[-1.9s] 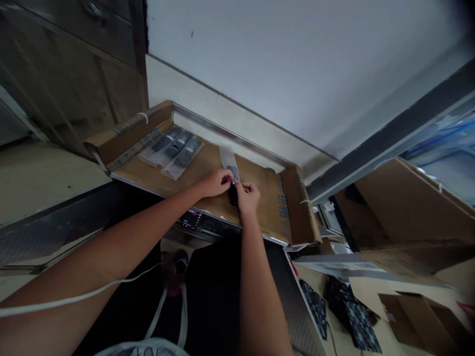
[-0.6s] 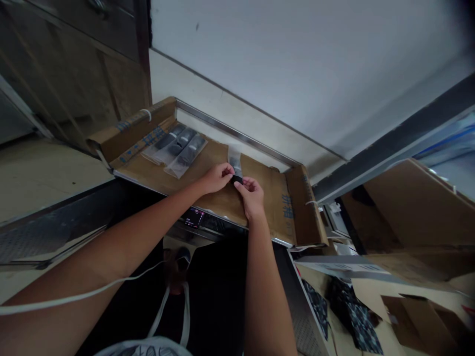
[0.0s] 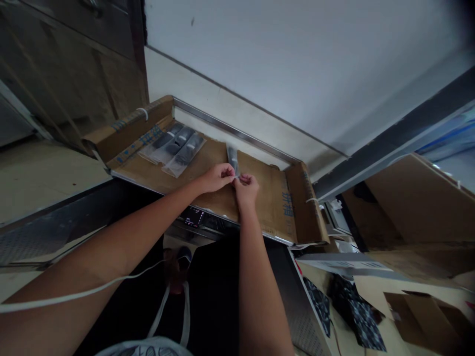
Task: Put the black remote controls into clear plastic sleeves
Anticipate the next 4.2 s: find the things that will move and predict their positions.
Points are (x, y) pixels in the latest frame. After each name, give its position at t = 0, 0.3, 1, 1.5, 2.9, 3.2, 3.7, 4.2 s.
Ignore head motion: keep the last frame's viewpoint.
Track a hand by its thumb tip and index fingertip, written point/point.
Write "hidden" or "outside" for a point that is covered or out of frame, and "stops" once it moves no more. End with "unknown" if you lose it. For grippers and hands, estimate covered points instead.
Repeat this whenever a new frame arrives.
black remote control: (233, 162) (231, 160) (229, 161) (231, 162) (231, 169) (231, 169) (242, 167) (278, 179)
clear plastic sleeve: (233, 163) (231, 161) (230, 164) (230, 167) (230, 174) (230, 176) (240, 173) (277, 183)
left hand: (233, 179)/(232, 178) (234, 180)/(232, 179) (228, 169)/(228, 169) (230, 179)/(231, 174) (221, 185)/(224, 182) (218, 169)/(216, 166) stops
right hand: (234, 179)/(241, 177) (235, 180)/(238, 177) (235, 183)/(234, 181) (235, 190)/(238, 190) (235, 201)/(233, 199) (244, 190)/(244, 190) (237, 174)/(245, 169) (276, 184)/(278, 180)

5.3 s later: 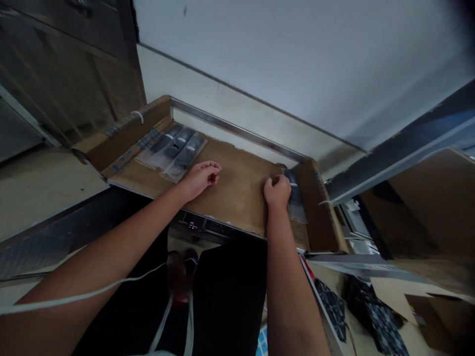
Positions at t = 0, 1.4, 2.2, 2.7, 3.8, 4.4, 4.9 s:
black remote control: (292, 188) (292, 188) (292, 188) (280, 179) (244, 168) (271, 168) (263, 175)
clear plastic sleeve: (294, 195) (294, 195) (294, 195) (279, 183) (244, 170) (278, 159) (270, 156)
black remote control: (189, 151) (227, 176) (239, 183) stops
clear plastic sleeve: (184, 158) (216, 181) (233, 186) stops
left hand: (221, 172)/(219, 171) (234, 180)/(232, 163) (235, 170)/(235, 166) (233, 175)/(238, 163) (228, 148)/(228, 163) (284, 128)/(272, 138) (285, 114)/(261, 128)
right hand: (271, 180)/(272, 177) (264, 176)/(265, 178) (256, 171)/(253, 174) (274, 187)/(281, 181) (239, 180)/(248, 179) (255, 175)/(264, 171) (257, 178)/(265, 172)

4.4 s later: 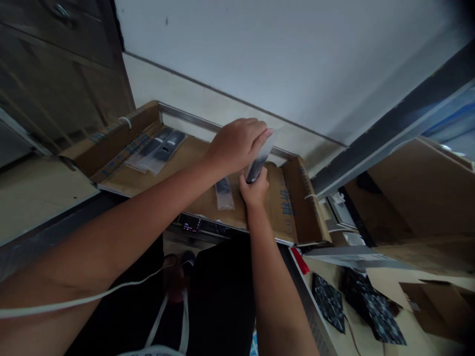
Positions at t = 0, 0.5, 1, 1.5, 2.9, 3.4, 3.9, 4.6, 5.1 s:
black remote control: (257, 166) (251, 173) (259, 169) (279, 183) (285, 188) stops
clear plastic sleeve: (260, 156) (246, 153) (210, 161) (213, 178) hidden hidden hidden (225, 173) (218, 174)
black remote control: (222, 184) (222, 184) (222, 184) (222, 184) (222, 184) (222, 184) (222, 170) (266, 177) (271, 177)
clear plastic sleeve: (223, 190) (223, 190) (223, 190) (223, 190) (223, 190) (223, 190) (219, 181) (256, 192) (259, 193)
left hand: (262, 127)/(252, 137) (260, 115)/(241, 128) (187, 125)/(180, 143) (189, 153)/(181, 166) unknown
right hand: (242, 173)/(252, 169) (246, 176)/(253, 170) (252, 173)/(263, 172) (275, 188)/(282, 184) unknown

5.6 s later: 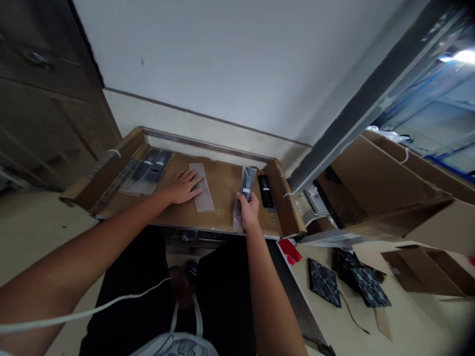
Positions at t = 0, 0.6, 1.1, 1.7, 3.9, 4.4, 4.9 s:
black remote control: (247, 186) (247, 184) (247, 186) (227, 195) (252, 187) (254, 187) (256, 192)
clear plastic sleeve: (244, 198) (244, 196) (244, 197) (228, 207) hidden hidden (164, 214)
left hand: (200, 190)/(202, 178) (214, 183)/(204, 170) (212, 187)/(210, 178) (220, 175)/(218, 188) unknown
right hand: (238, 193)/(240, 194) (239, 193)/(240, 193) (236, 192)/(240, 194) (216, 210)/(222, 206) (252, 194)/(255, 185) (256, 192)/(254, 188) (203, 202)/(196, 199)

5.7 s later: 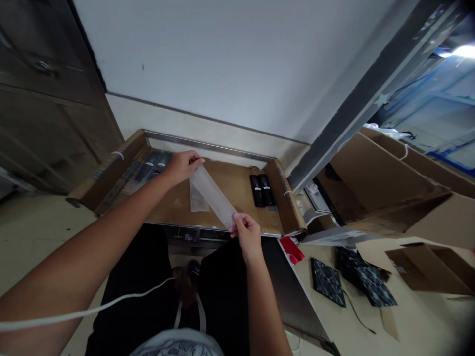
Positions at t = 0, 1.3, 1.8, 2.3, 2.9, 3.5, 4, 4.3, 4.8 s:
black remote control: (160, 164) (160, 164) (160, 164) (160, 164) (169, 177) (207, 179) (221, 195) (224, 199) (231, 191)
clear plastic sleeve: (156, 170) (156, 170) (156, 170) (156, 170) (163, 185) (200, 194) (221, 207) (223, 211) (232, 186)
left hand: (203, 160)/(201, 165) (247, 300)/(249, 303) unknown
right hand: (234, 214)/(233, 219) (234, 203)/(234, 205) (232, 203)/(232, 205) (240, 206)/(239, 208) (240, 206)/(238, 209) (199, 193)/(201, 189) (219, 210)/(217, 201) (217, 212)/(219, 206) (218, 210)/(223, 205)

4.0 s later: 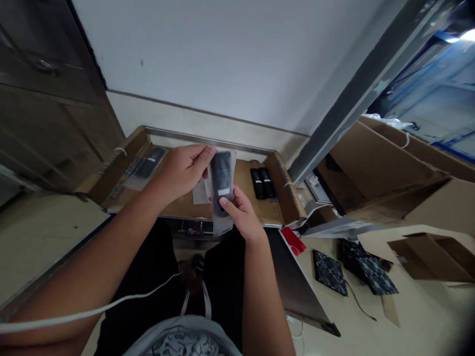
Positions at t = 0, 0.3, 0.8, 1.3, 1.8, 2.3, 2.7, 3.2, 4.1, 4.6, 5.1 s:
black remote control: (223, 182) (225, 186) (232, 181) (237, 185) (233, 186) (234, 182) (233, 182) (235, 181) (233, 181) (237, 180) (242, 180)
clear plastic sleeve: (223, 192) (224, 196) (233, 174) (239, 165) (229, 156) (196, 147) (172, 182) (177, 181) (175, 182) (179, 188) (176, 190)
left hand: (216, 147)/(210, 168) (223, 148)/(213, 167) (235, 138)/(231, 153) (249, 134)/(240, 138) (252, 117)/(231, 129) (229, 98)/(214, 61) (218, 143)/(196, 132) (210, 142)/(196, 131) (210, 148)/(189, 141) (209, 148)/(184, 148) (202, 150)/(183, 151)
right hand: (221, 199)/(219, 192) (219, 201)/(220, 197) (220, 201)/(225, 197) (227, 195)/(231, 190) (228, 196)/(234, 185) (230, 195)/(237, 186) (230, 194)/(236, 186) (231, 192)/(239, 183) (230, 193)/(238, 184) (234, 189)/(241, 180) (242, 185)/(243, 180)

